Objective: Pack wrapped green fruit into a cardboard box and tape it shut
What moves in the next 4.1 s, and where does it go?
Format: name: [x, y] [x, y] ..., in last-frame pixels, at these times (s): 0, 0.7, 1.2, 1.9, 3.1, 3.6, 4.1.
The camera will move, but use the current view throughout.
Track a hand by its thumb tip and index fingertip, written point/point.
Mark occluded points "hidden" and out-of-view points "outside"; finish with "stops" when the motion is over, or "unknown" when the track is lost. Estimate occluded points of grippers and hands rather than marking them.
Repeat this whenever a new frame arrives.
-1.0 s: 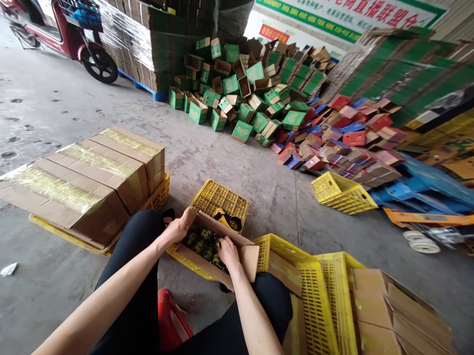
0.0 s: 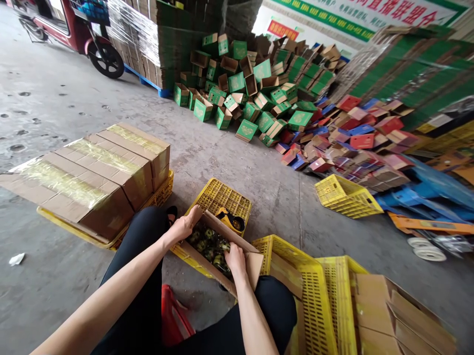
wrapped green fruit: [210, 246] [210, 242] [214, 248] hidden [217, 251] [221, 255] [217, 249]
right hand: [228, 251]/[229, 247] [229, 254]/[221, 249] [253, 257]/[249, 251] [255, 264]/[260, 250] [260, 257]/[251, 255] [239, 258]/[232, 253] [225, 261]/[223, 261]

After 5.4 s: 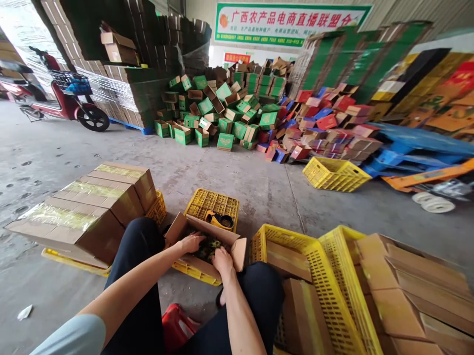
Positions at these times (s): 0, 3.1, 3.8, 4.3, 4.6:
left hand: [197, 245]/[208, 241] [195, 253]/[198, 240] [174, 231]/[179, 222] [176, 243]/[171, 221] [176, 246]/[173, 221]
right hand: [216, 256]/[216, 253] [213, 255]/[214, 249] [230, 257]/[232, 256] [237, 254]/[239, 253] [234, 251]/[236, 250]

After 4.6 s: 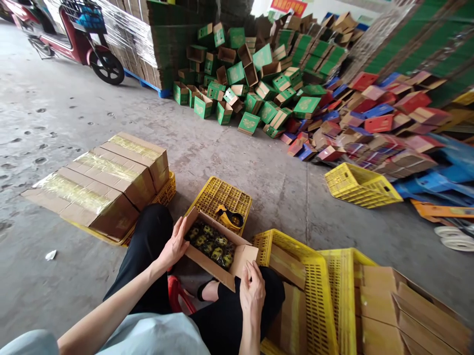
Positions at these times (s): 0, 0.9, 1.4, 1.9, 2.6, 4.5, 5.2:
left hand: [185, 242]/[186, 218] [200, 258]/[200, 255] unknown
right hand: [245, 267]/[245, 261] [200, 232]/[195, 230] [212, 235]/[209, 225] [209, 229]/[207, 224] [226, 243]/[223, 237] [227, 259]/[225, 251] [222, 261]/[220, 252]

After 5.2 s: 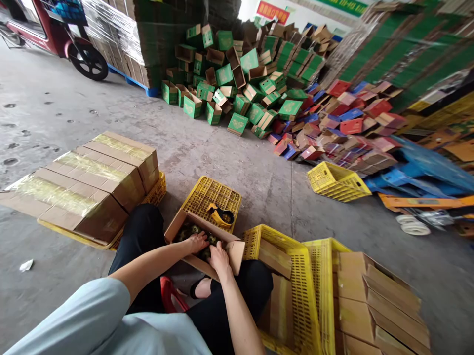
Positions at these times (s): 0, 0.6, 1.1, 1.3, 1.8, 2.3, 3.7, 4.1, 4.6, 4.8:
open cardboard box: [204, 246] [204, 246] [204, 246] [204, 246] [204, 246] [206, 251] [203, 242] [204, 243] [201, 236] [202, 237]
left hand: [199, 254]/[206, 249] [199, 251]/[202, 250] [196, 253]/[203, 250] [197, 252]/[203, 250] [195, 254]/[203, 250] [182, 241]/[188, 231] [173, 228]/[169, 217] [175, 228]/[176, 221] stops
right hand: [214, 258]/[212, 249] [217, 255]/[211, 253] [208, 255]/[210, 249] [206, 254]/[209, 248] [207, 260]/[205, 252] [237, 266]/[236, 259] unknown

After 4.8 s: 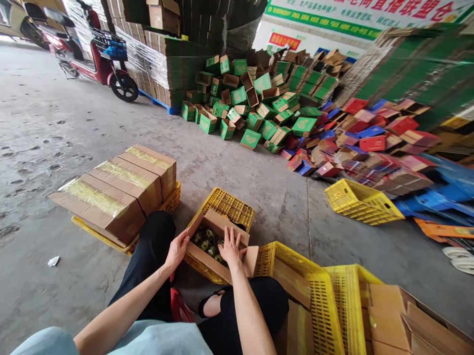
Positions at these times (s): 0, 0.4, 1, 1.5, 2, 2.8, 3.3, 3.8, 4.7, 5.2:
left hand: [189, 235]/[191, 229] [189, 238]/[191, 231] [189, 240]/[192, 234] [193, 244]/[194, 237] [194, 242]/[199, 230] [196, 247]/[204, 241] [196, 248]/[203, 246] [197, 249]/[204, 247] [200, 248]/[204, 250] [195, 247]/[204, 249]
right hand: [221, 246]/[225, 228] [239, 260]/[248, 251] [243, 273]/[245, 270] [240, 273]/[242, 267] [243, 274]/[247, 265] [235, 272]/[238, 262] [233, 270]/[233, 259] [233, 270]/[229, 258] stops

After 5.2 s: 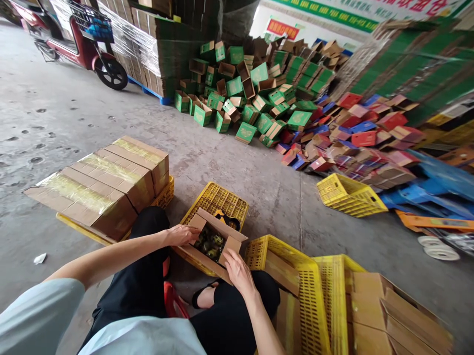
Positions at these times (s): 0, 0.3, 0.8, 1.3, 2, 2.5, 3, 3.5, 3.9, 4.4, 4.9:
left hand: [189, 241]/[198, 243] [194, 240]/[195, 241] [185, 253]/[191, 240] [186, 243]/[190, 237] [188, 234]/[193, 219] [189, 233]/[193, 214] [189, 233]/[189, 215] [189, 234]/[190, 217] [189, 234]/[192, 218] [188, 234]/[194, 222] [188, 235]/[194, 222]
right hand: [228, 261]/[221, 252] [226, 264]/[224, 257] [224, 284]/[228, 261] [232, 271]/[230, 260] [233, 261]/[233, 256] [233, 257]/[239, 250] [233, 257]/[238, 249] [232, 258]/[233, 253] [232, 258]/[234, 253] [232, 258]/[235, 252] [242, 245]/[246, 238]

